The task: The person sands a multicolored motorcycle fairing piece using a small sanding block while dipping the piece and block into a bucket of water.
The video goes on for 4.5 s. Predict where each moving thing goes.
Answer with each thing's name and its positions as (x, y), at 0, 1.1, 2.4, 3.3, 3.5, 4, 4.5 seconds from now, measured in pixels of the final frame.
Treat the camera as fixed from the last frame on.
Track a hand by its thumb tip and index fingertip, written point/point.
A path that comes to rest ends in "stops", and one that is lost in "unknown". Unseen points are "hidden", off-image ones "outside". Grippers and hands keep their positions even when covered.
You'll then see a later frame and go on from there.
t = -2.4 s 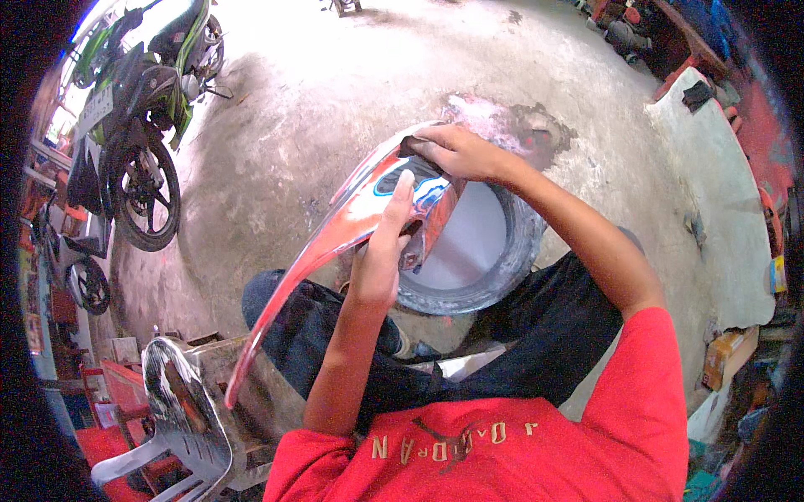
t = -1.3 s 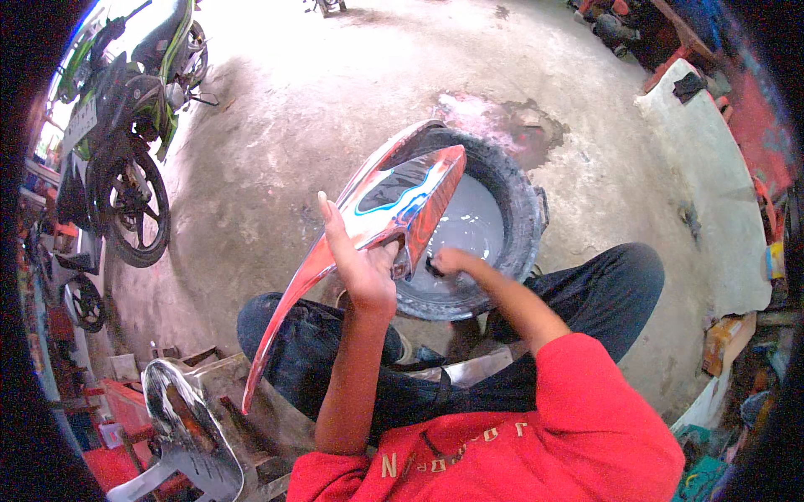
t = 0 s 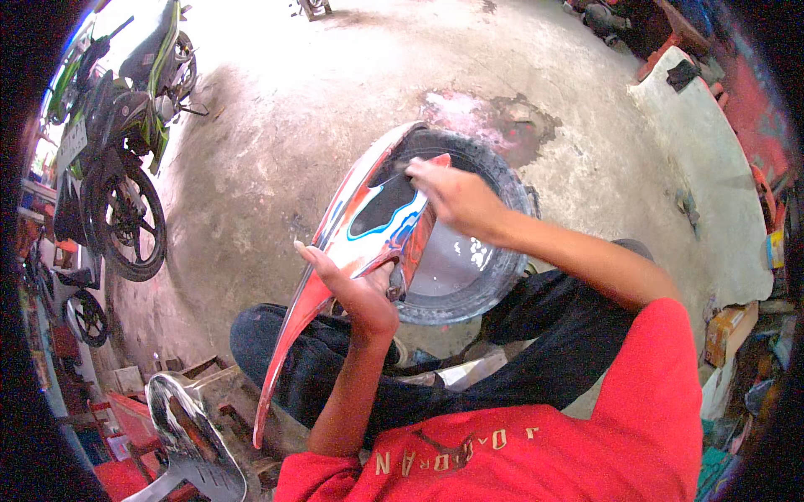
small dark sanding block: (404, 168) (345, 220) (397, 176) (421, 164) (362, 211) (409, 163) (361, 202)
left hand: (307, 246)/(320, 229) (290, 251)/(340, 209) (281, 243)/(338, 207) (329, 223)/(350, 209) (334, 230)/(348, 210) (297, 231)/(340, 202) (291, 239)/(355, 204)
right hand: (420, 196)/(406, 174) (378, 239)/(349, 216) (420, 196)/(399, 176) (438, 180)/(432, 170) (410, 226)/(381, 209) (422, 177)/(409, 170) (390, 218)/(368, 197)

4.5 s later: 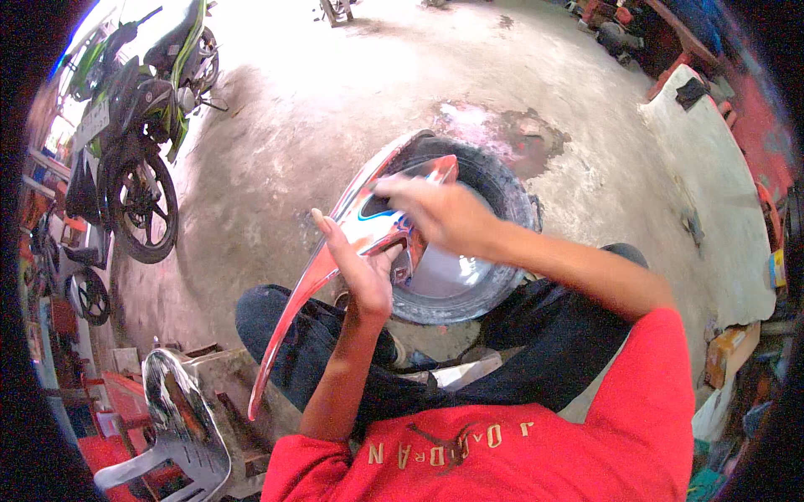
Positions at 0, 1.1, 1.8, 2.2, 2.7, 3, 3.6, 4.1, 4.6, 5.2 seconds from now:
red, white and blue motorcycle fairing: (362, 230) (360, 237) (364, 232) (363, 229) (348, 231) (361, 231) (370, 228) (369, 234) (344, 234) (369, 234)
small dark sanding block: (376, 191) (366, 212) (397, 175) (421, 167) (365, 225) (378, 200) (425, 163) (423, 170) (368, 201) (447, 162)
left hand: (308, 217)/(370, 194) (323, 226)/(364, 198) (304, 224)/(358, 202) (306, 220)/(356, 195) (294, 226)/(345, 205) (308, 216)/(351, 199) (340, 210)/(371, 199) (345, 226)/(362, 213) (353, 218)/(363, 205) (349, 220)/(363, 211)
right hand: (401, 208)/(382, 187) (411, 240)/(378, 223) (424, 199)/(406, 178) (431, 189)/(418, 171) (412, 251)/(381, 231) (424, 211)/(400, 193) (441, 182)/(430, 167) (444, 198)/(431, 185) (415, 212)/(394, 190) (448, 179)/(441, 167)

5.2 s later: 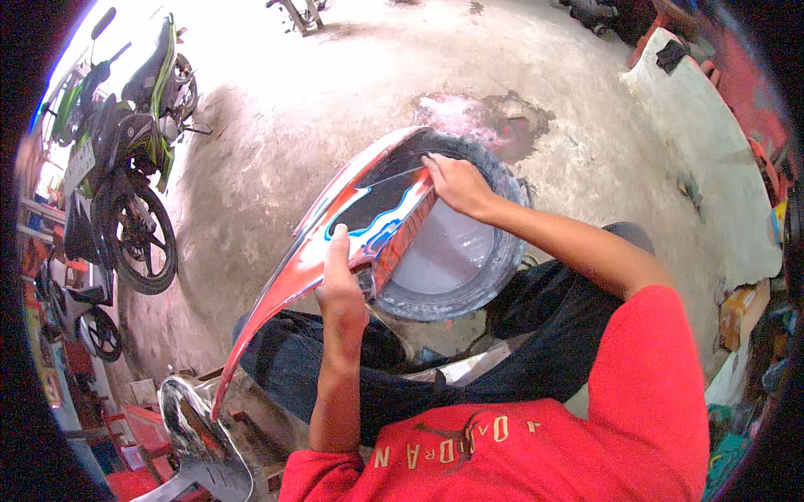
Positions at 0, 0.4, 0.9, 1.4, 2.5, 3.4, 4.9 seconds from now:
small dark sanding block: (425, 158) (426, 161) (397, 170) (346, 229) (352, 214) (357, 244) (461, 217)
left hand: (331, 231)/(345, 219) (336, 228)/(348, 221) (334, 229)/(346, 225) (313, 228)/(336, 208) (305, 243)/(348, 207) (293, 238)/(340, 200) (368, 196)/(382, 180)
right hand: (428, 174)/(420, 163) (434, 176)/(427, 162) (412, 187)/(401, 173) (392, 233)/(367, 211) (395, 230)/(363, 215) (411, 253)/(372, 237) (456, 213)/(462, 213)

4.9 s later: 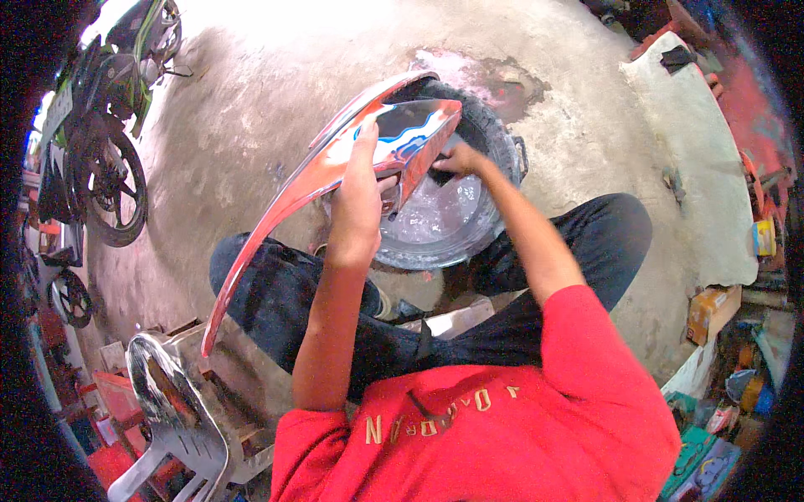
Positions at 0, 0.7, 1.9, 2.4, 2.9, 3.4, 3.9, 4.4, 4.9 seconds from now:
red, white and blue motorcycle fairing: (344, 157) (334, 173) (337, 185) (344, 181) (336, 181) (330, 186) (338, 181) (334, 183) (365, 161)
small dark sanding block: (440, 171) (376, 119) (395, 115) (420, 102) (422, 99) (374, 154) (434, 97) (360, 159) (401, 103)
left hand: (367, 122)/(377, 113) (287, 147)/(320, 145) (302, 166)/(320, 153) (320, 156)/(338, 154) (309, 161)/(326, 156) (311, 162)/(330, 157) (314, 161)/(332, 157) (295, 156)/(338, 140) (310, 139)/(350, 127)
right hand: (435, 165)/(441, 167) (405, 145)/(387, 120) (420, 137)/(406, 116) (430, 119)/(422, 102) (431, 122)/(421, 103) (412, 175)/(382, 148) (441, 132)/(427, 108) (410, 178)/(376, 159) (420, 120)/(403, 102)

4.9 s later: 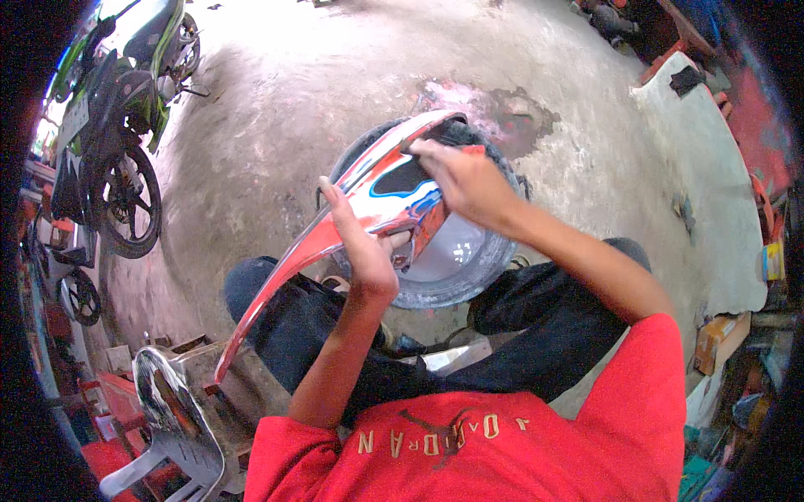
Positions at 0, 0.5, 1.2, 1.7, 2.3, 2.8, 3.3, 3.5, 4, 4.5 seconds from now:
red, white and blue motorcycle fairing: (371, 210) (358, 207) (353, 212) (356, 213) (343, 214) (340, 212) (361, 212) (364, 209) (373, 214) (366, 215)
small dark sanding block: (410, 149) (390, 192) (392, 174) (399, 172) (367, 225) (360, 220) (372, 185) (389, 159) (377, 156) (354, 179)
left hand: (316, 189)/(359, 172) (303, 189)/(358, 166) (293, 194)/(351, 172) (292, 202)/(345, 181) (293, 205)/(336, 176) (285, 199)/(332, 167) (301, 197)/(358, 172) (308, 194)/(356, 179) (320, 196)/(367, 178) (320, 204)/(326, 184)
right hand: (427, 168)/(413, 148) (429, 213)/(401, 196) (427, 193)/(401, 174) (437, 196)/(407, 172) (419, 251)/(381, 224) (412, 251)/(371, 230) (417, 203)/(382, 182) (425, 180)/(396, 160) (417, 208)/(386, 171) (406, 208)/(374, 184)

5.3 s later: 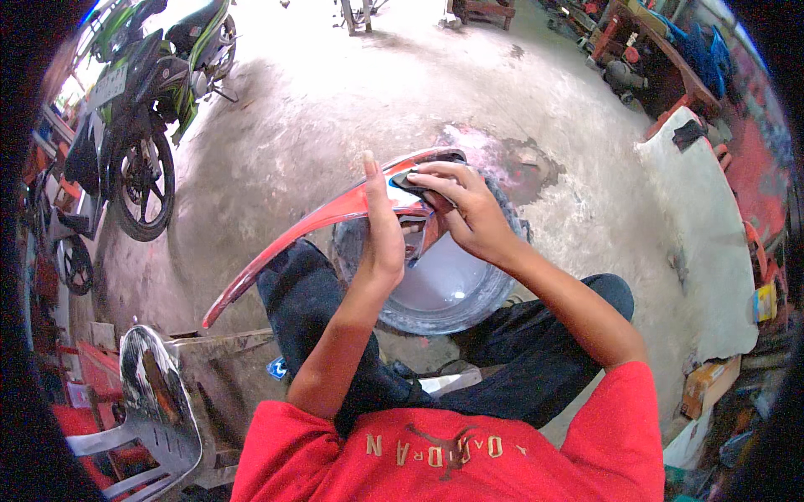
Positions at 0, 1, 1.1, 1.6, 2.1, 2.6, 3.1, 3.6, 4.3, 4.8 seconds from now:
red, white and blue motorcycle fairing: (392, 197) (361, 217) (371, 223) (360, 222) (379, 224) (381, 225) (365, 218) (376, 225) (366, 224) (376, 228)
small dark sanding block: (407, 183) (375, 231) (407, 189) (375, 231) (415, 186) (392, 209) (378, 220) (425, 179) (383, 236) (434, 179)
left hand: (364, 161)/(417, 166) (321, 207)/(356, 189) (325, 200)/(377, 195) (338, 203)/(362, 187) (335, 196)/(369, 187) (346, 194)/(391, 190) (332, 189)/(381, 186) (339, 202)/(336, 193) (348, 206)/(342, 188) (343, 209)/(336, 192)
right hand: (440, 199)/(416, 172) (415, 251)/(383, 225) (429, 220)/(414, 191) (415, 259)/(387, 231) (433, 213)/(415, 190) (430, 233)/(403, 216) (418, 246)/(388, 223) (443, 199)/(426, 182) (425, 262)/(395, 241) (445, 204)/(437, 183)

